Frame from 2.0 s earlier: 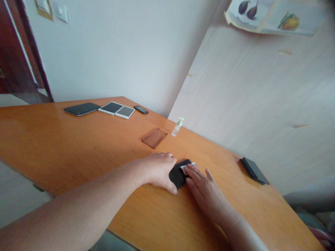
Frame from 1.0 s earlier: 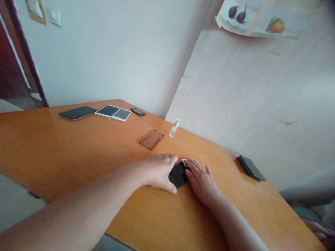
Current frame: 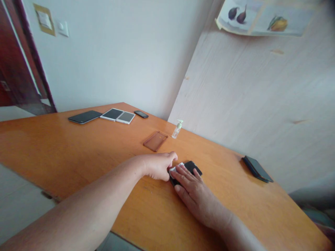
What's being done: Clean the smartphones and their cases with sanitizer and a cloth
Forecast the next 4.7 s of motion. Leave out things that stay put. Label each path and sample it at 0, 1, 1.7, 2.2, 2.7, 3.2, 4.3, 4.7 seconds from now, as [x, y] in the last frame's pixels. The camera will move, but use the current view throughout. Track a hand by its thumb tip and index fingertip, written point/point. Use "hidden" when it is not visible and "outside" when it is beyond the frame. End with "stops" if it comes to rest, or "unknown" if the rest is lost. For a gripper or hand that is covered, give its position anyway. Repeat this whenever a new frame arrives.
small white cleaning cloth: [176, 169] [182, 177] [200, 170] [198, 167] [194, 164] [193, 162] [183, 167] [189, 168]
left hand: [168, 179]/[177, 164] [170, 175]/[175, 170] [171, 174]/[174, 170] [169, 173]/[173, 170] [169, 173]/[174, 169] stops
right hand: [179, 187]/[172, 172] [187, 198]/[178, 179] [197, 185]/[193, 171] [193, 181]/[190, 168] [189, 176]/[185, 166] [189, 171]/[185, 161] [182, 184]/[176, 169] [185, 187]/[182, 169]

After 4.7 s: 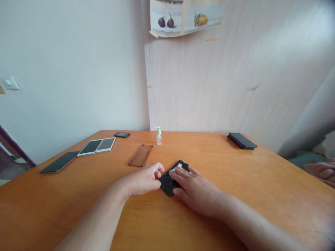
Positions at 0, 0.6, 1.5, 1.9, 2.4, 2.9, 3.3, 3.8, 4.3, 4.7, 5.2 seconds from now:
small white cleaning cloth: [175, 171] [169, 185] [180, 173] [184, 166] [180, 163] [179, 163] [169, 170] [173, 168] [176, 173] [167, 189] [169, 187]
left hand: [159, 185]/[163, 176] [160, 185]/[164, 179] [161, 186]/[165, 179] [161, 186]/[165, 179] [160, 186]/[164, 177] [159, 185]/[164, 173] [158, 175]/[161, 168] [158, 173]/[162, 167] [160, 180]/[163, 175] [160, 182]/[163, 179] [160, 181]/[163, 179]
right hand: [176, 190]/[170, 174] [174, 214]/[163, 192] [183, 195]/[176, 177] [184, 179]/[182, 166] [180, 174]/[178, 163] [180, 173]/[177, 162] [172, 184]/[167, 173] [174, 184]/[170, 171] [178, 192]/[173, 175] [176, 223]/[165, 193] [177, 213]/[167, 190]

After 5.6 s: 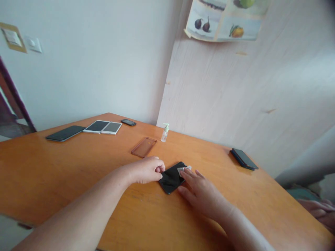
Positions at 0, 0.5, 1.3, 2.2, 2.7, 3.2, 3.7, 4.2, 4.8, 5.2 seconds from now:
black smartphone with a white label on its back: [174, 176] [174, 177] [176, 173] [171, 177] [173, 177] [173, 176] [174, 176] [177, 175] [175, 162] [182, 166]
small white cleaning cloth: [183, 170] [183, 167] [158, 177] [179, 169] [183, 174] [188, 173] [188, 170] [193, 167] [196, 167] [196, 166]
left hand: [159, 176]/[162, 175] [160, 176]/[162, 175] [159, 166]/[163, 164] [159, 171]/[163, 169] [157, 175]/[162, 174] [157, 175]/[162, 174] [162, 175]/[163, 175] [169, 192]/[173, 178] [169, 168]/[168, 170] [175, 172]/[173, 174]
right hand: [181, 188]/[179, 172] [179, 181]/[179, 168] [162, 199]/[156, 177] [176, 189]/[175, 171] [180, 193]/[178, 176] [184, 188]/[184, 173] [188, 178]/[182, 170] [196, 166]/[194, 164] [199, 160]/[198, 162] [198, 159]/[196, 159]

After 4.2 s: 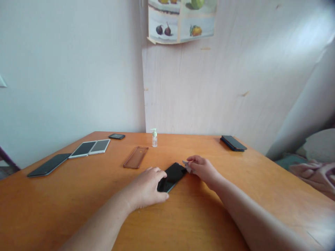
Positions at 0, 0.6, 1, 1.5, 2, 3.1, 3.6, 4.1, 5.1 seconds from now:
black smartphone with a white label on its back: [172, 177] [167, 165] [174, 168] [177, 167] [173, 170] [172, 169] stops
small white cleaning cloth: [187, 165] [188, 164] [189, 163] [185, 164] [181, 166] [186, 165] [174, 168] [176, 166] [188, 162]
left hand: [166, 196]/[168, 181] [162, 173]/[162, 175] [168, 175]/[168, 177] [165, 177]/[169, 180] [168, 176]/[162, 182] [169, 176]/[164, 182] [168, 176]/[163, 182] [168, 175]/[164, 181] [167, 187]/[164, 167]
right hand: [188, 163]/[187, 161] [189, 157]/[189, 159] [188, 157]/[187, 157] [168, 177]/[158, 176] [181, 162]/[175, 159] [184, 160]/[182, 157] [177, 167]/[170, 159] [177, 166]/[174, 155] [189, 160]/[188, 158]

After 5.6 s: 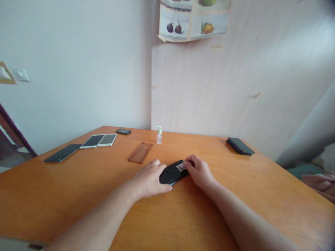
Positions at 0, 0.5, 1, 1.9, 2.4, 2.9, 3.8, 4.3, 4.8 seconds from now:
black smartphone with a white label on its back: [174, 172] [172, 175] [168, 177] [172, 172] [171, 173] stops
small white cleaning cloth: [185, 164] [187, 166] [168, 171] [167, 175] [166, 177] [168, 173] [181, 168] [181, 171] [186, 167]
left hand: [171, 189]/[168, 177] [167, 194]/[164, 174] [166, 191]/[164, 174] [166, 190]/[166, 168] [166, 191]/[165, 170] [164, 193]/[165, 173] [166, 193]/[165, 174] [167, 193]/[165, 177] [167, 192]/[165, 177]
right hand: [186, 162]/[185, 164] [189, 164]/[187, 165] [173, 180]/[166, 172] [168, 187]/[161, 177] [174, 188]/[165, 179] [177, 189]/[165, 178] [185, 182]/[178, 172] [186, 187]/[178, 177] [186, 184]/[179, 175]

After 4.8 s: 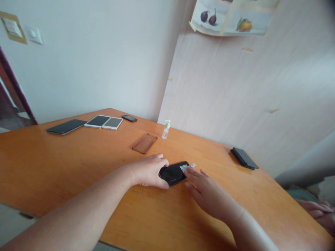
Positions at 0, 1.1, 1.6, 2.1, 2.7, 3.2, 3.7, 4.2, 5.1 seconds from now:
black smartphone with a white label on its back: [174, 173] [175, 173] [175, 173] [170, 180] [174, 186] [174, 187] [174, 187] [172, 194] [174, 188]
small white cleaning cloth: [191, 167] [186, 171] [187, 172] [180, 181] [181, 171] [181, 166] [176, 168] [167, 170] [176, 169]
left hand: [169, 189]/[168, 172] [163, 182]/[168, 169] [159, 176]/[167, 167] [164, 173]/[168, 159] [172, 191]/[175, 160] stops
right hand: [189, 184]/[182, 173] [188, 174]/[183, 168] [187, 171]/[188, 173] [176, 183]/[176, 183] [180, 172]/[178, 172] [183, 167]/[179, 167] [180, 170]/[176, 169] [172, 178]/[164, 171] [180, 175]/[175, 175]

